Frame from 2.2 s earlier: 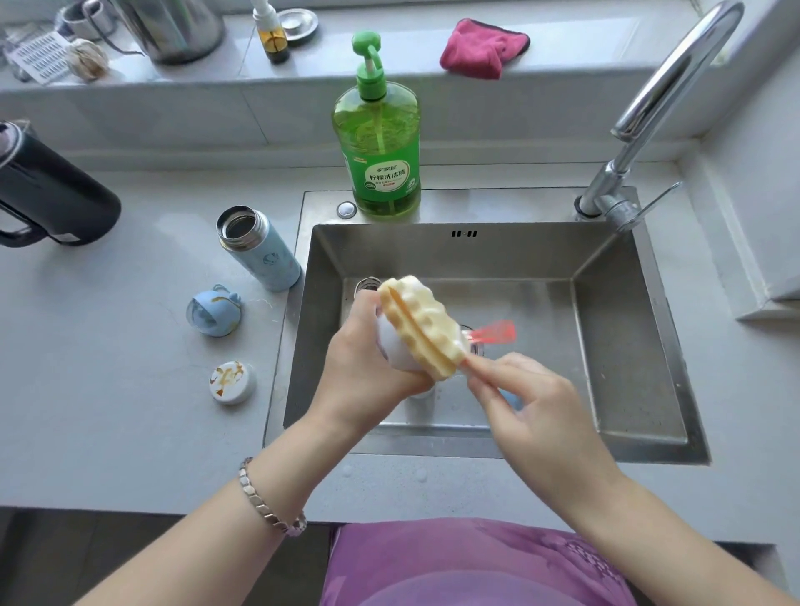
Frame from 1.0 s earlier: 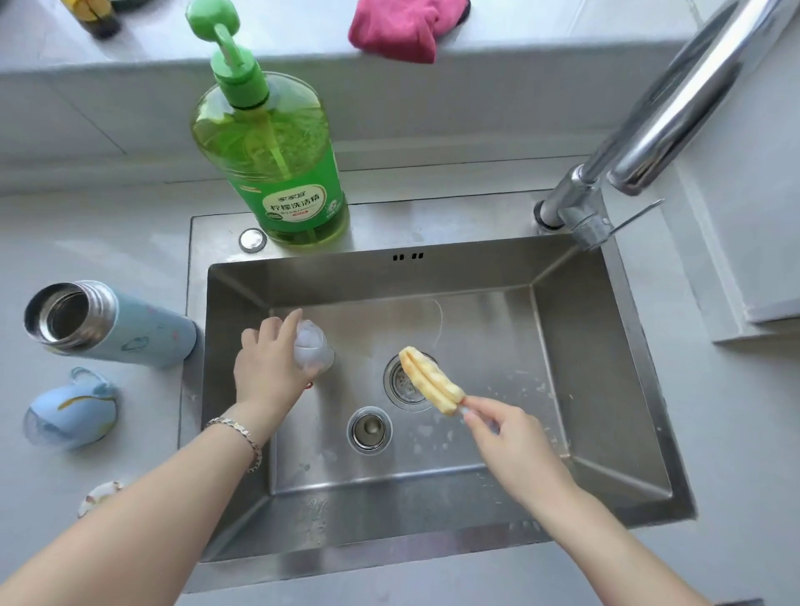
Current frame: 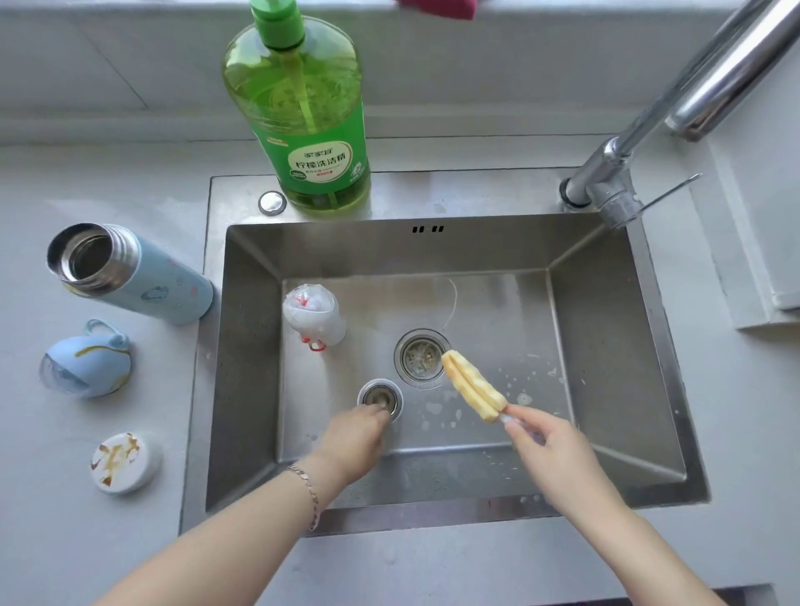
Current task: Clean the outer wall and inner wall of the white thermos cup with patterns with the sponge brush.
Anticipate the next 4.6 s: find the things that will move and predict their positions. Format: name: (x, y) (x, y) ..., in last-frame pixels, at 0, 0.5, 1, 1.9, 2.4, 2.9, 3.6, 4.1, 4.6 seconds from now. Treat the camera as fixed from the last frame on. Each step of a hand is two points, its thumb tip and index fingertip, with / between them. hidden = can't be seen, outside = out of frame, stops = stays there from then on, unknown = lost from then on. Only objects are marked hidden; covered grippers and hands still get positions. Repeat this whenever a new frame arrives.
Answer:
yellow sponge brush with blue handle: (475, 386) (497, 415) (515, 403) (445, 440) (504, 371) (512, 357) (520, 396) (539, 368) (456, 432)
white patterned thermos cup: (380, 400) (377, 401) (369, 403) (433, 446) (407, 412) (412, 398) (475, 454) (436, 450) (431, 435)
left hand: (373, 436)/(377, 428) (379, 415)/(379, 423) (346, 414)/(362, 409) (424, 462)/(427, 458) (362, 410)/(392, 415) (369, 398)/(401, 412) (438, 530)/(449, 505) (402, 456)/(416, 460) (403, 474)/(428, 458)
right hand: (506, 420)/(490, 404) (527, 452)/(513, 435) (552, 445)/(528, 440) (494, 533)/(450, 494) (535, 450)/(498, 414) (545, 436)/(510, 406) (531, 442)/(498, 442) (562, 442)/(537, 410) (513, 490)/(479, 466)

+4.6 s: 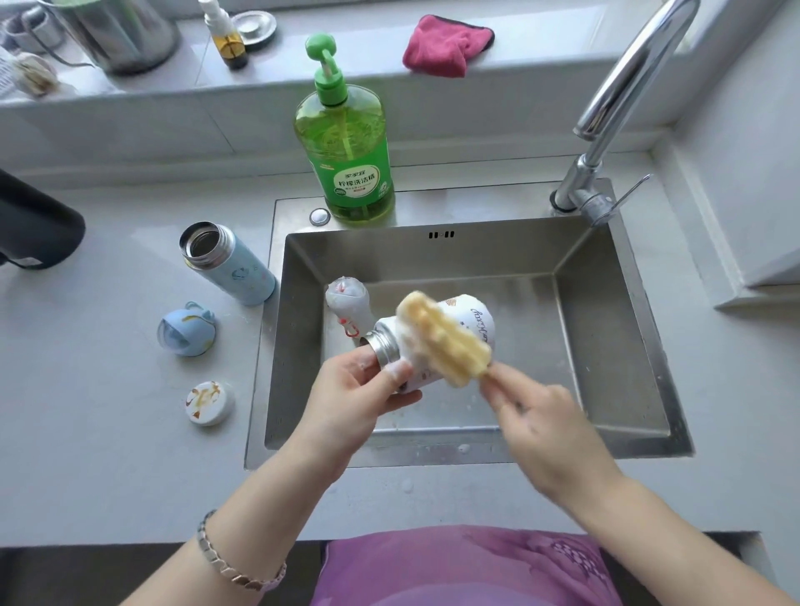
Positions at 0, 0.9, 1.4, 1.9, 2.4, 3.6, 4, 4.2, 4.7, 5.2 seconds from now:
yellow sponge brush with blue handle: (444, 339) (449, 327) (435, 330) (501, 322) (500, 322) (502, 323) (425, 345) (465, 315) stops
white patterned thermos cup: (428, 344) (423, 365) (420, 371) (431, 361) (448, 372) (390, 328) (416, 353) (408, 349) (407, 359) (400, 359)
left hand: (407, 362)/(422, 349) (407, 394)/(387, 410) (407, 395)/(390, 407) (412, 397)/(398, 407) (419, 426)/(419, 411) (372, 345)/(384, 330) (409, 368)/(423, 362) (406, 359)/(416, 353) (401, 391)/(381, 402) (363, 356)/(382, 359)
right hand: (483, 376)/(460, 362) (480, 360)/(450, 350) (474, 367)/(443, 367) (511, 352)/(496, 356) (501, 367)/(470, 367) (521, 375)/(510, 396) (474, 407)/(451, 401) (495, 375)/(477, 381) (494, 355)/(502, 395) (496, 358)/(503, 396)

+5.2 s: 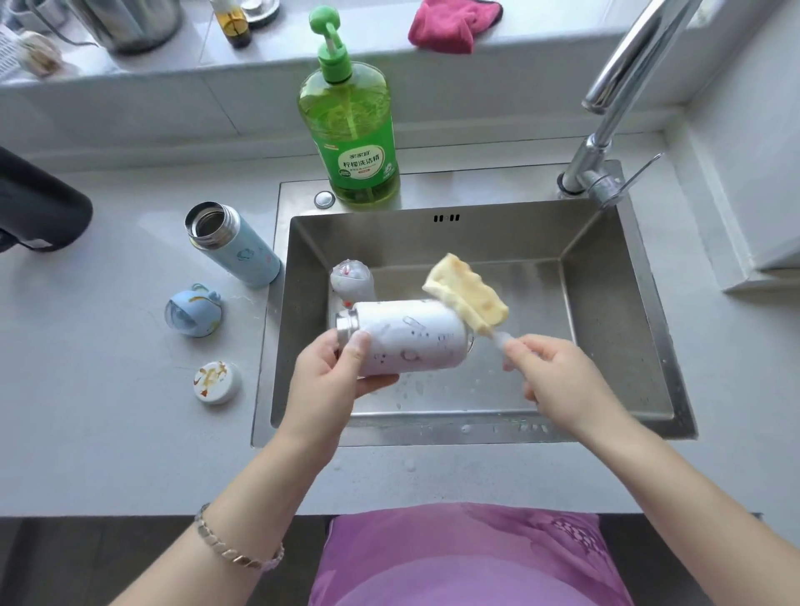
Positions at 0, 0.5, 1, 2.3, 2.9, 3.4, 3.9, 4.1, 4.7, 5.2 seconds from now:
yellow sponge brush with blue handle: (466, 295) (463, 282) (464, 293) (494, 302) (488, 288) (501, 297) (496, 291) (487, 276) (434, 308) (432, 313)
white patterned thermos cup: (404, 336) (392, 312) (395, 319) (420, 311) (413, 311) (450, 352) (447, 337) (432, 321) (413, 383) (408, 367)
left hand: (367, 332)/(385, 336) (354, 299)/(317, 296) (385, 308)/(362, 290) (396, 295)/(380, 286) (390, 295)/(375, 285) (442, 340)/(431, 296) (464, 321)/(432, 254) (466, 300)/(399, 247) (454, 364)/(435, 353) (436, 390)/(411, 343)
right hand: (500, 335)/(506, 373) (488, 342)/(479, 372) (494, 354)/(483, 386) (503, 340)/(496, 374) (510, 345)/(497, 372) (511, 341)/(501, 356) (475, 369)/(468, 346) (448, 372)/(453, 339) (493, 349)/(480, 325) (489, 347)/(468, 339)

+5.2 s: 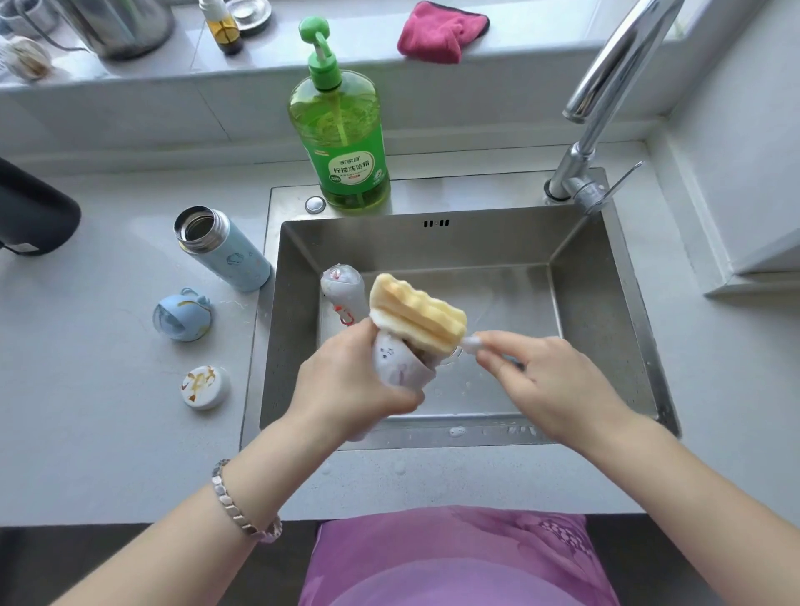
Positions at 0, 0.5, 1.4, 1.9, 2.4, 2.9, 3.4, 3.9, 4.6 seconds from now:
yellow sponge brush with blue handle: (419, 316) (446, 336) (439, 369) (429, 387) (411, 383) (444, 383) (420, 369) (458, 378) (457, 387)
white patterned thermos cup: (395, 370) (364, 323) (388, 389) (381, 382) (372, 392) (412, 390) (396, 383) (435, 391) (429, 388)
left hand: (423, 392)/(399, 346) (400, 351)/(369, 294) (389, 428)/(395, 342) (375, 430)/(387, 344) (375, 431)/(375, 352) (413, 418)/(413, 347) (407, 419)/(401, 347) (438, 428)/(437, 349) (440, 427)/(429, 347)
right hand: (474, 349)/(455, 341) (493, 376)/(469, 384) (478, 362)/(492, 386) (456, 402)/(465, 426) (496, 396)/(471, 366) (462, 347)/(486, 372) (491, 325)/(509, 349) (523, 257)/(481, 343) (524, 299)/(489, 363)

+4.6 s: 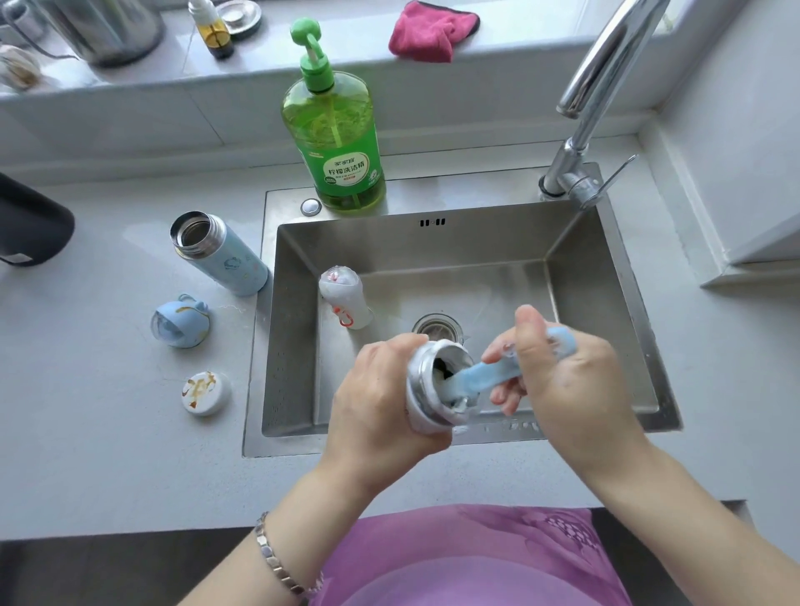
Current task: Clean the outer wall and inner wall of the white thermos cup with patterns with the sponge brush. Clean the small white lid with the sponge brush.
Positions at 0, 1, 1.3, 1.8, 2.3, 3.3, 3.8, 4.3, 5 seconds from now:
yellow sponge brush with blue handle: (460, 384) (425, 373) (412, 374) (439, 369) (429, 354) (465, 319) (442, 332) (397, 334) (404, 326)
white patterned thermos cup: (431, 386) (416, 387) (403, 385) (427, 387) (419, 380) (353, 373) (354, 351) (355, 353) (346, 357)
small white lid with brown stains: (205, 394) (205, 394) (205, 394) (205, 394) (205, 394) (205, 394) (205, 394) (205, 394) (222, 390)
left hand: (444, 424)/(430, 345) (438, 422)/(420, 350) (427, 416)/(405, 347) (441, 422)/(432, 358) (420, 419)/(416, 355) (379, 402)/(357, 346) (361, 364)/(354, 334) (350, 373)/(345, 332) (233, 392)/(211, 382)
right hand: (525, 294)/(491, 358) (588, 278)/(517, 328) (568, 288)/(502, 338) (488, 301)/(463, 351) (480, 286)/(469, 323) (595, 270)/(574, 296) (512, 333)/(508, 336) (455, 334)/(453, 337) (453, 407)/(433, 391)

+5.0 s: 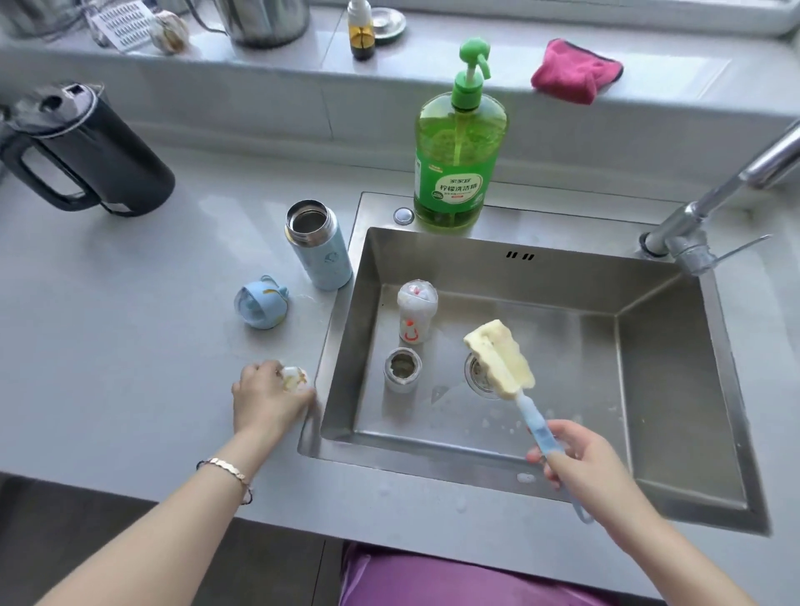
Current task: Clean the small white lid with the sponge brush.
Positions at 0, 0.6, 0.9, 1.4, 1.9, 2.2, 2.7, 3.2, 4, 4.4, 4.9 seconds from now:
yellow sponge brush with blue handle: (500, 359) (547, 357) (616, 358) (617, 361) (637, 358) (609, 308) (555, 335) (568, 339) (616, 346) (605, 353) (553, 335)
small white lid with brown stains: (291, 380) (546, 419) (546, 419) (542, 445) (551, 373) (556, 308) (515, 317) (535, 339) (571, 341) (540, 340) (524, 332)
left hand: (302, 385)/(281, 369) (425, 415)/(426, 407) (505, 414)/(512, 395) (536, 459)/(544, 432) (561, 379)/(538, 374) (538, 288)/(545, 272) (494, 283)/(516, 270) (516, 306)/(576, 313) (582, 327)/(571, 315) (537, 354)/(555, 351) (542, 358)/(521, 343)
right hand: (543, 457)/(524, 435) (585, 436)/(573, 421) (639, 418)/(629, 413) (647, 413)/(636, 405) (660, 421)/(654, 411) (631, 372)/(629, 343) (578, 404)/(568, 368) (584, 396)/(585, 377) (630, 408)/(625, 397) (616, 419)/(625, 400) (586, 393)/(557, 372)

